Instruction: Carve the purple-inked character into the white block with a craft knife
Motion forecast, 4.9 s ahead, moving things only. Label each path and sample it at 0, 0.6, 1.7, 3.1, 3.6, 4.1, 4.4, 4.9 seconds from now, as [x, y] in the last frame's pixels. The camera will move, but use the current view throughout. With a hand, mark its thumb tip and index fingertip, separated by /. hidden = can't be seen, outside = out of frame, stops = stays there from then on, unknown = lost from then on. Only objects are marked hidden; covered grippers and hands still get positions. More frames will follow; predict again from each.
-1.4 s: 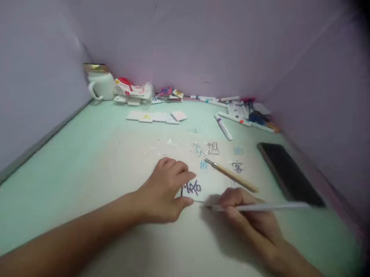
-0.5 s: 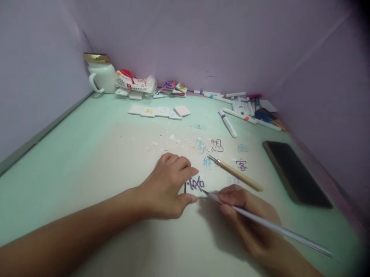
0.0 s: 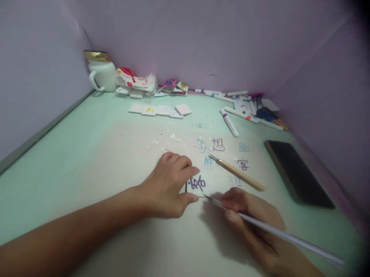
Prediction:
silver craft knife: [269, 228] [267, 223] [252, 207] [237, 197] [235, 201] stops
left hand: [194, 197]/[197, 177] [194, 196]/[198, 177] [202, 204]/[198, 170] [199, 201]/[199, 181] stops
right hand: [230, 212]/[226, 216] [228, 209]/[225, 215] [252, 199]/[236, 184] [233, 193]/[225, 195] [227, 196]/[228, 201] [224, 196]/[229, 206] stops

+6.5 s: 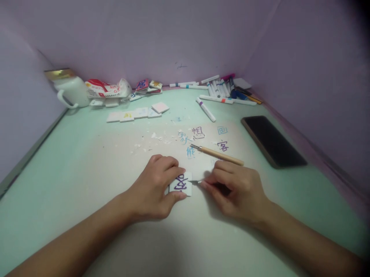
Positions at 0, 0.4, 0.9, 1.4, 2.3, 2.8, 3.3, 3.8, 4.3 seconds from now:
white block with purple character: [181, 184] [181, 184] [181, 185] [181, 187] [185, 183] stops
silver craft knife: [212, 184] [212, 184] [211, 183] [210, 185] [221, 167] [258, 180] [248, 172] [243, 184] [240, 185]
left hand: [186, 191]/[188, 173] [186, 192]/[187, 174] [186, 193]/[188, 176] [186, 194]/[191, 180] [175, 192]/[195, 169] [188, 199]/[190, 175] [186, 196]/[191, 175] stops
right hand: [206, 182]/[211, 188] [207, 183]/[212, 189] [204, 181]/[210, 188] [204, 181]/[210, 187] [226, 170]/[222, 168] [228, 176]/[222, 167] [216, 175]/[216, 179] [211, 185]/[203, 188] [206, 186]/[201, 189]

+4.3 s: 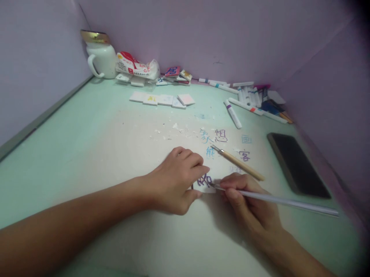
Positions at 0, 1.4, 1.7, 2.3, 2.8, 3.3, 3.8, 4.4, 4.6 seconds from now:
silver craft knife: [273, 199] [273, 200] [277, 198] [275, 199] [279, 198] [279, 197] [280, 194] [276, 199] [280, 200]
right hand: [227, 190]/[223, 191] [228, 190]/[223, 194] [235, 190]/[227, 196] [231, 190]/[224, 194] [237, 188]/[229, 196] [235, 189]/[228, 196] [239, 186]/[230, 196] [230, 189]/[223, 191] [235, 189]/[226, 194]

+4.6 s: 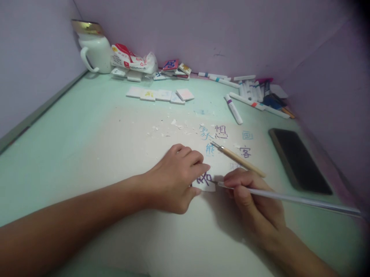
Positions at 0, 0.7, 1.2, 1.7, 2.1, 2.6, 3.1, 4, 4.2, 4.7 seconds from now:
white block with purple character: [205, 180] [208, 187] [210, 188] [209, 183] [201, 177] [201, 179] stops
silver craft knife: [283, 199] [283, 195] [280, 193] [275, 179] [282, 200] [311, 220] [244, 191] [241, 190] stops
left hand: [198, 189]/[209, 172] [195, 189]/[217, 182] [196, 189]/[213, 185] [197, 187]/[213, 179] [208, 195]/[205, 163] [206, 189]/[207, 165] [204, 190]/[208, 170] stops
right hand: [236, 187]/[227, 192] [234, 189]/[225, 197] [232, 188]/[226, 197] [239, 180]/[231, 192] [237, 178]/[230, 174] [320, 209]/[293, 184] [241, 193]/[234, 195] [243, 188]/[231, 189] [240, 189]/[231, 193] [235, 189]/[226, 190]

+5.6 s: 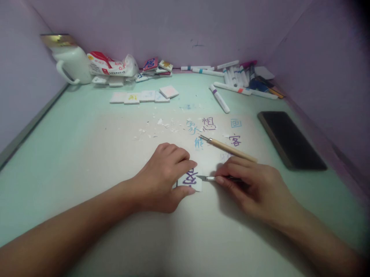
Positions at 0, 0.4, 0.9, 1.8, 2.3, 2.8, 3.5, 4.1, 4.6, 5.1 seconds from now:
white block with purple character: [190, 178] [190, 179] [190, 182] [191, 181] [191, 180] [192, 179] [192, 178] [201, 182] [207, 163] [187, 167]
silver craft knife: [227, 179] [223, 178] [222, 176] [223, 176] [240, 163] [243, 157] [243, 163] [244, 167] [260, 176] [264, 188]
left hand: [195, 187]/[196, 171] [195, 187]/[198, 171] [193, 188]/[198, 174] [195, 189]/[200, 174] [194, 186]/[200, 169] [198, 194]/[206, 188] [189, 185]/[198, 164] [190, 185]/[207, 174] [179, 165]/[195, 144] [168, 184]/[183, 190]
right hand: [221, 177]/[215, 181] [218, 174]/[214, 179] [215, 176]/[211, 179] [219, 174]/[213, 178] [233, 162]/[229, 165] [241, 154]/[237, 158] [237, 161]/[232, 162] [235, 169]/[223, 157] [217, 155]/[219, 162] [204, 171]/[197, 169]

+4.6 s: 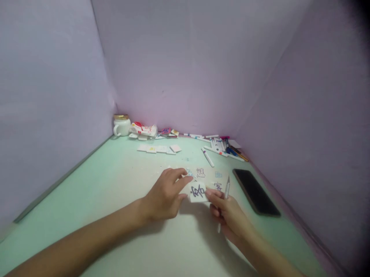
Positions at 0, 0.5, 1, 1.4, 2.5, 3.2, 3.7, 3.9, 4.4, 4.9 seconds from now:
white block with purple character: [198, 192] [188, 192] [186, 193] [181, 194] [186, 194] [181, 202] [185, 227] [185, 228] stops
silver craft knife: [224, 202] [223, 205] [219, 220] [211, 220] [209, 213] [207, 209] [225, 201] [219, 200] [227, 211] [227, 207]
left hand: [184, 191]/[192, 180] [179, 197]/[186, 204] [178, 200]/[183, 205] [176, 204]/[177, 211] [175, 198]/[177, 188] [169, 201]/[174, 194] [178, 211]/[179, 198] [179, 232]/[186, 210] [193, 246]/[188, 216] [190, 247]/[186, 218]
right hand: [202, 188]/[205, 195] [195, 193]/[193, 197] [191, 201]/[187, 200] [186, 204]/[182, 204] [193, 193]/[192, 201] [188, 208]/[188, 219] [222, 183]/[212, 185] [215, 193]/[211, 189] [222, 198]/[216, 189] [217, 202]/[210, 206]

